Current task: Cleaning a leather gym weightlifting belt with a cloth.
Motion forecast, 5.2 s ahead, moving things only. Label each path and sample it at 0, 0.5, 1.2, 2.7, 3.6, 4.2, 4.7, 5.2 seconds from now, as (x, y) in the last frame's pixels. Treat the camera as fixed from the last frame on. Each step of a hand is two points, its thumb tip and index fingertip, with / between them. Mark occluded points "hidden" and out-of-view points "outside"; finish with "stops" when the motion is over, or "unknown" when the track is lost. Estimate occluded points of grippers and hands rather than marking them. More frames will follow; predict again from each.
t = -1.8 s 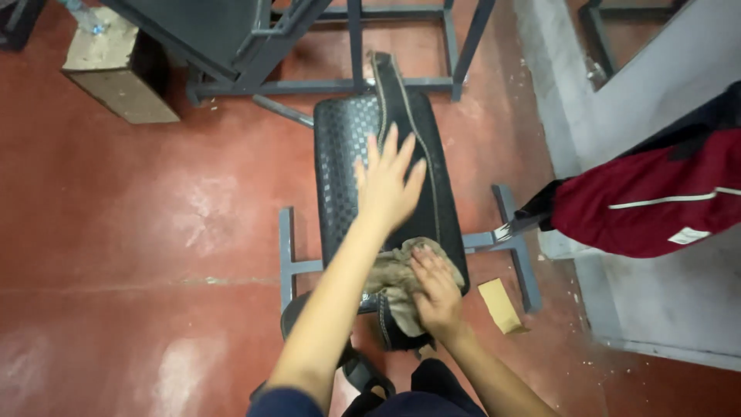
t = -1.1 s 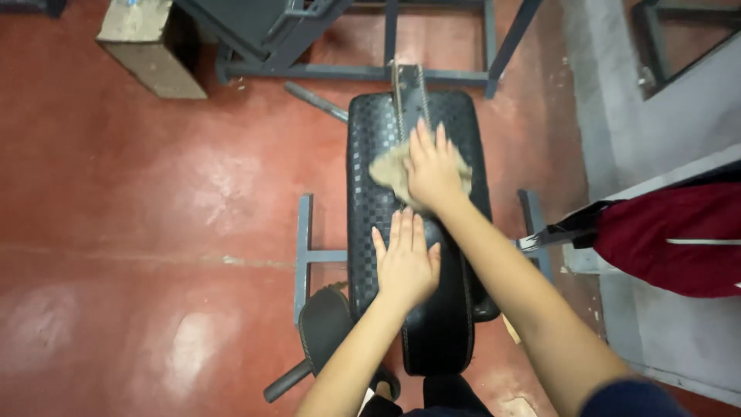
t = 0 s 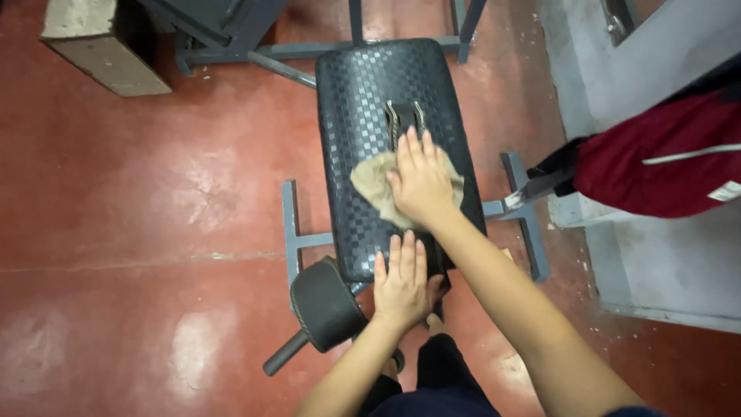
beige cleaning cloth: (399, 185) (399, 138) (382, 103) (413, 160) (423, 207) (428, 126) (453, 165) (414, 238)
glossy black leather belt with tan lining: (431, 269) (425, 259) (431, 239) (434, 261) (413, 149) (415, 154) (409, 96) (404, 102)
left hand: (439, 277)/(418, 242) (440, 277)/(419, 242) (450, 246)/(420, 212) (403, 267)/(396, 278) (386, 135)/(385, 146) (381, 105)/(385, 112) (434, 142)/(420, 128) (444, 116)/(414, 107)
right hand: (390, 174)/(403, 138) (390, 138)/(398, 107) (392, 105)/(392, 84) (389, 159)/(409, 125) (404, 244)/(412, 203) (407, 160)/(409, 121) (387, 164)/(414, 118) (396, 264)/(401, 226)

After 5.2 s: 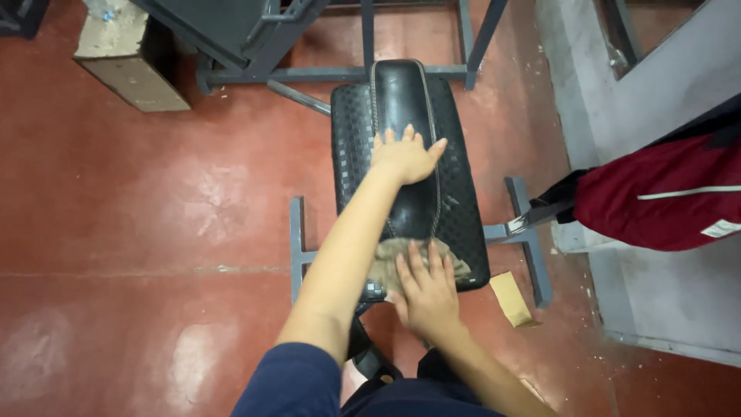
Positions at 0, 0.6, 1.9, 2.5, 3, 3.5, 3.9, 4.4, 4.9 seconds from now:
beige cleaning cloth: (411, 262) (416, 150) (414, 244) (477, 220) (431, 164) (419, 198) (393, 235) (403, 94) (399, 237)
glossy black leather belt with tan lining: (404, 127) (400, 103) (405, 87) (399, 105) (404, 84) (389, 122) (413, 140) (416, 187) (426, 142)
left hand: (443, 142)/(414, 132) (410, 151)/(399, 124) (426, 152)/(417, 147) (401, 145)/(410, 140) (395, 254)/(412, 216) (404, 237)/(367, 217) (426, 275)/(402, 240) (425, 274)/(385, 230) (426, 306)/(392, 264)
right hand: (392, 288)/(399, 249) (388, 168)/(395, 135) (418, 272)/(403, 251) (508, 212)/(478, 197) (457, 153)/(421, 151) (426, 222)/(434, 189) (407, 250)/(395, 217) (409, 102)/(398, 76) (409, 268)/(396, 240)

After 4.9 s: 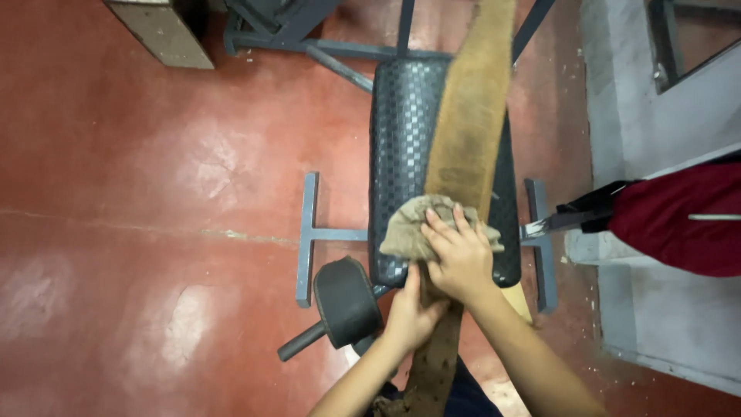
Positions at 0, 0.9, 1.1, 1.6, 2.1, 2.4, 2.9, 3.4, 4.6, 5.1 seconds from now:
beige cleaning cloth: (426, 227) (446, 116) (442, 84) (441, 202) (426, 87) (425, 144) (420, 190) (407, 100) (460, 262) (472, 295)
glossy black leather belt with tan lining: (469, 133) (455, 183) (453, 167) (456, 144) (445, 170) (449, 160) (443, 134) (444, 171) (473, 180) (478, 242)
left hand: (445, 300)/(415, 253) (484, 274)/(447, 198) (481, 276)/(442, 197) (473, 280)/(433, 205) (482, 273)/(447, 202) (484, 267)/(435, 198) (486, 276)/(453, 208) (491, 271)/(448, 202) (443, 230)/(442, 223) (444, 305)/(457, 261)
right hand: (433, 259)/(424, 230) (461, 113)/(453, 88) (449, 95)/(443, 66) (437, 228)/(436, 211) (438, 95)/(426, 68) (432, 160)/(416, 128) (434, 195)/(417, 177) (417, 107)/(399, 85) (461, 285)/(476, 253) (469, 291)/(501, 263)

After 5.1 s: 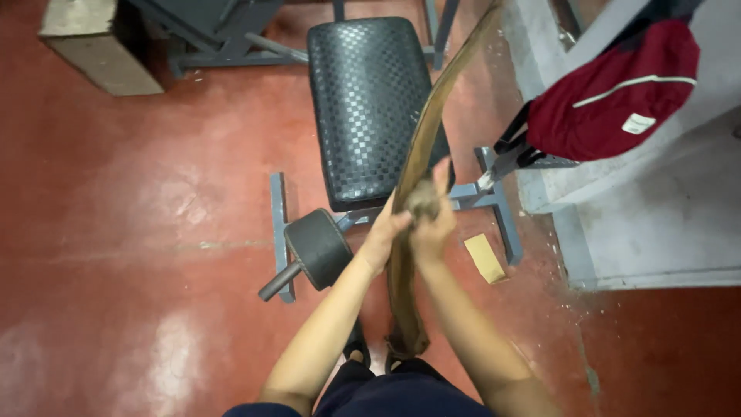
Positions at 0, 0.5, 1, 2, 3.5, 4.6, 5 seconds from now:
beige cleaning cloth: (424, 200) (341, 257) (362, 229) (351, 223) (437, 89) (400, 118) (378, 62)
glossy black leather belt with tan lining: (419, 151) (292, 215) (320, 216) (275, 265) (323, 199) stops
matte dark leather belt with frayed end: (318, 247) (318, 247) (318, 247) (306, 227) (412, 108) (393, 94) (390, 106)
left hand: (401, 212)/(411, 182) (344, 274)/(311, 256) (337, 259)/(333, 253) (270, 294)/(266, 289) (406, 75)/(360, 39) (401, 123)/(362, 96) (393, 117)/(361, 93)
right hand: (421, 198)/(442, 166) (343, 274)/(340, 248) (376, 242)/(371, 214) (343, 226)/(359, 212) (430, 114)/(441, 98) (404, 147)/(399, 121) (381, 63)/(385, 47)

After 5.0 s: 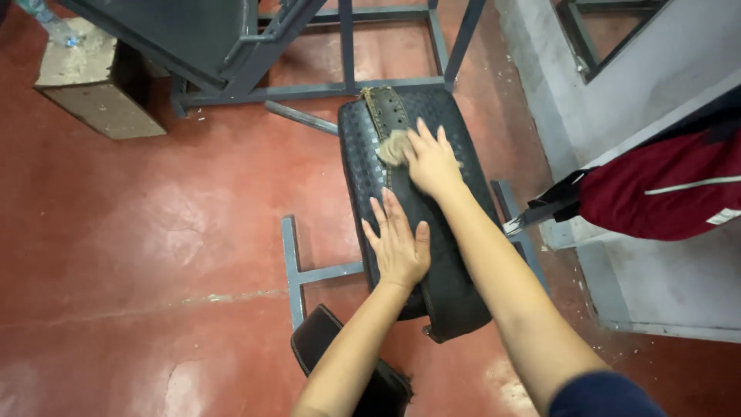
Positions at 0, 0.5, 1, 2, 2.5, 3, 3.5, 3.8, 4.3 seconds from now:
beige cleaning cloth: (402, 149) (458, 262) (443, 293) (437, 270) (464, 289) (466, 269) (417, 262) (412, 315) (457, 313)
matte dark leather belt with frayed end: (428, 226) (429, 211) (440, 212) (428, 173) (428, 184) (453, 185) (412, 178) (413, 181) (465, 173)
left hand: (426, 224)/(388, 195) (436, 223)/(420, 193) (420, 230)/(404, 192) (437, 185)/(413, 163) (447, 211)/(420, 166) (437, 330)/(449, 310) (410, 309)/(452, 326) (411, 319)/(438, 321) (435, 346)/(427, 311)
right hand: (406, 151)/(409, 132) (460, 294)/(447, 264) (445, 308)/(441, 290) (451, 291)/(448, 267) (458, 306)/(466, 283) (449, 302)/(475, 268) (425, 267)/(431, 243) (426, 354)/(419, 318) (468, 293)/(460, 273)

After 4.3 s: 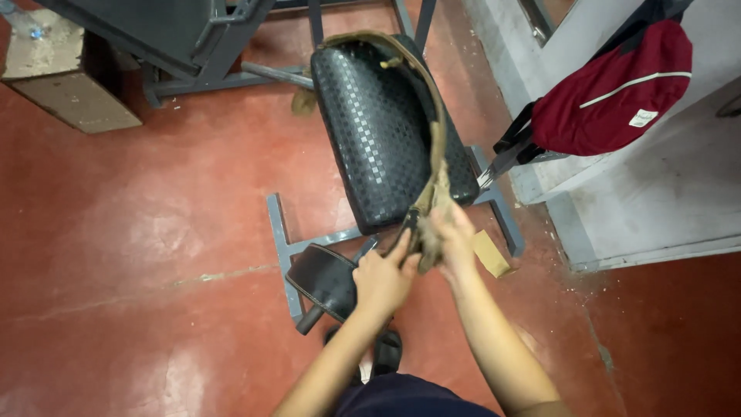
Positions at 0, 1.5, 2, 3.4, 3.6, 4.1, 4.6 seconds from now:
beige cleaning cloth: (434, 226) (411, 276) (390, 288) (378, 321) (385, 306) (388, 268) (366, 304)
glossy black leather belt with tan lining: (325, 280) (325, 280) (325, 280) (328, 309) (329, 296) (325, 300) (297, 325)
matte dark leather belt with frayed end: (431, 98) (375, 221) (341, 239) (353, 251) (353, 251) (345, 253) (318, 285)
left hand: (417, 260)/(409, 231) (354, 206)/(355, 204) (356, 255)/(338, 240) (323, 295)/(290, 277) (327, 293)/(329, 295) (323, 295)/(327, 291) (267, 280)/(296, 266)
right hand: (442, 205)/(434, 192) (428, 307)/(416, 280) (393, 287)/(391, 254) (368, 309)/(379, 304) (384, 300)/(385, 286) (379, 262)/(381, 246) (357, 280)/(357, 263)

